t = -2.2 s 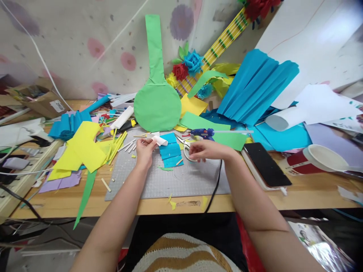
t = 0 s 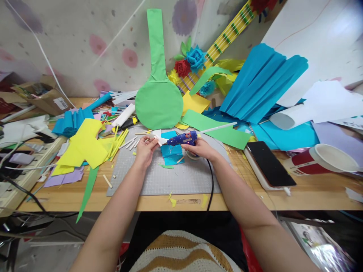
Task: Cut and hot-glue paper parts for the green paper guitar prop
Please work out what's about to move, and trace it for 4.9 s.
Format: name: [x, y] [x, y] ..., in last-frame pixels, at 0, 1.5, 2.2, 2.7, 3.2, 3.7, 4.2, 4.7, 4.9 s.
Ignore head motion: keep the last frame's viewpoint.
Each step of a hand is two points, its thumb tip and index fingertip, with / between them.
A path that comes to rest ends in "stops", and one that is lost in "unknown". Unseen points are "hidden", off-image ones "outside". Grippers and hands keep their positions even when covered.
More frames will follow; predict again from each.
blue hot glue gun: [184, 139] [189, 132] [212, 129] [209, 132] stops
white-handled scissors: [191, 153] [191, 153] [191, 153] [191, 153] [191, 153] [191, 153] [191, 153] [191, 143] [194, 142]
left hand: [158, 138]/[149, 137] [165, 143]/[157, 138] [158, 139]/[148, 138] [155, 138]/[145, 140] [156, 138]/[148, 140] [158, 138]/[150, 139] [156, 138]/[146, 139] stops
right hand: [181, 146]/[187, 149] [184, 138]/[191, 145] [206, 133]/[208, 133] [206, 141]/[211, 138] [165, 144]/[174, 138] [161, 142]/[169, 137] [181, 144]/[185, 142] [196, 147]/[200, 147] [193, 147]/[197, 144]

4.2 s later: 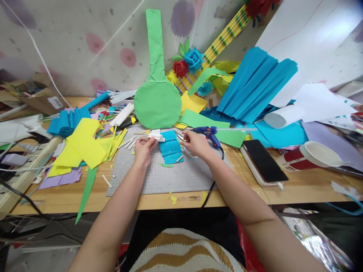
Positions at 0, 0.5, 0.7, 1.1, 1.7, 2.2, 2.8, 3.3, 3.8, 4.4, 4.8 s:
white-handled scissors: [184, 141] [190, 141] [193, 140] [186, 145] [179, 143] [177, 143] [177, 142] [177, 141] [178, 141] [187, 139] [193, 144]
right hand: [180, 143]/[184, 141] [195, 146]/[198, 146] [192, 146]/[195, 143] [182, 151]/[188, 152] [174, 148]/[184, 153] [171, 147]/[182, 152] [169, 147]/[180, 151] [170, 147]/[181, 151] [172, 146]/[183, 150] [185, 144]/[190, 138] [193, 141]/[195, 141]

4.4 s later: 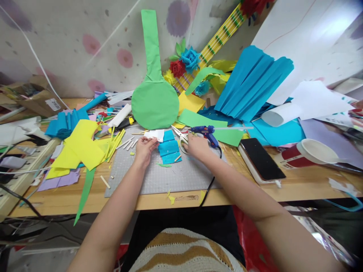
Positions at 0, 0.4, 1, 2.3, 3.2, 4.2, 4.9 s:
blue hot glue gun: [205, 131] [205, 131] [204, 130] [185, 139] stops
white-handled scissors: [183, 139] [188, 147] stops
left hand: [157, 138]/[147, 138] [157, 139]/[147, 138] [161, 140]/[155, 132] [160, 140]/[153, 134] [161, 141]/[154, 135] stops
right hand: [183, 143]/[188, 138] [191, 140]/[193, 141] [199, 134]/[203, 135] [182, 145]/[183, 145] [181, 145]/[182, 143] stops

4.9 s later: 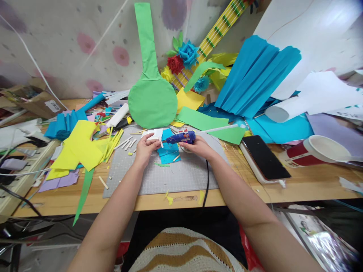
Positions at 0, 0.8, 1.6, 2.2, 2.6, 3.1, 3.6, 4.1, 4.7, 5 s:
blue hot glue gun: [183, 138] [183, 137] [183, 135] [189, 131] [206, 127] [203, 129] stops
left hand: [161, 142]/[154, 134] [161, 142]/[155, 134] [162, 143]/[157, 134] [160, 141]/[155, 133] [157, 139]/[152, 134] [159, 140]/[155, 135] [157, 139]/[148, 136] [156, 138]/[147, 136] [158, 140]/[148, 137] [160, 139]/[150, 138]
right hand: [179, 144]/[179, 142] [180, 143]/[180, 141] [179, 141]/[181, 141] [184, 136]/[184, 137] [198, 132]/[203, 132] [200, 137]/[210, 136] [234, 142]/[235, 135] [251, 147]/[249, 140] [169, 141]/[169, 134] [160, 144]/[164, 136]

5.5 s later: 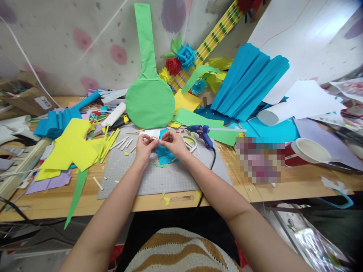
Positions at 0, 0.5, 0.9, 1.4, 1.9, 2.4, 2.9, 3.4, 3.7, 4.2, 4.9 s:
white-handled scissors: [188, 141] [188, 141] [188, 141] [188, 141] [188, 141] [188, 141] [188, 141] [188, 141] [179, 139] [178, 129] [163, 147]
small rolled white paper piece: [158, 141] [159, 140] [158, 141] [158, 143] [156, 142] [157, 142] [156, 140] [153, 140] stops
left hand: [159, 139]/[149, 137] [157, 137]/[156, 140] [160, 139]/[157, 144] [156, 137]/[154, 143] [156, 138]/[153, 145] [153, 136]/[151, 143] [150, 133]/[155, 142] [154, 138]/[151, 139] [153, 138]/[151, 138] [151, 137]/[147, 138] [153, 139]/[150, 139]
right hand: [158, 142]/[163, 139] [160, 141]/[163, 142] [158, 142]/[161, 143] [161, 148]/[162, 144] [158, 144]/[158, 146] [163, 138]/[166, 143] [162, 143]/[164, 147] [181, 138]/[180, 136] [182, 144]/[184, 140] [175, 140]/[181, 130] [160, 157]/[168, 148]

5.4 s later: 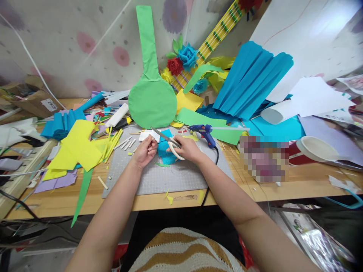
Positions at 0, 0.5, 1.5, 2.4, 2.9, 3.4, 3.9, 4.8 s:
white-handled scissors: [171, 144] [165, 147] [166, 147] [167, 146] [168, 144] [178, 141] [178, 137] [178, 137]
left hand: [153, 134]/[154, 140] [156, 138]/[154, 141] [157, 136]/[155, 145] [155, 135]/[154, 146] [154, 134]/[155, 145] [154, 140]/[154, 136] [125, 137]/[125, 135] [104, 133]/[103, 131]
right hand: [166, 151]/[173, 146] [163, 155]/[169, 148] [163, 156]/[170, 148] [164, 155]/[171, 149] [166, 151]/[173, 147] [173, 142]/[179, 141] stops

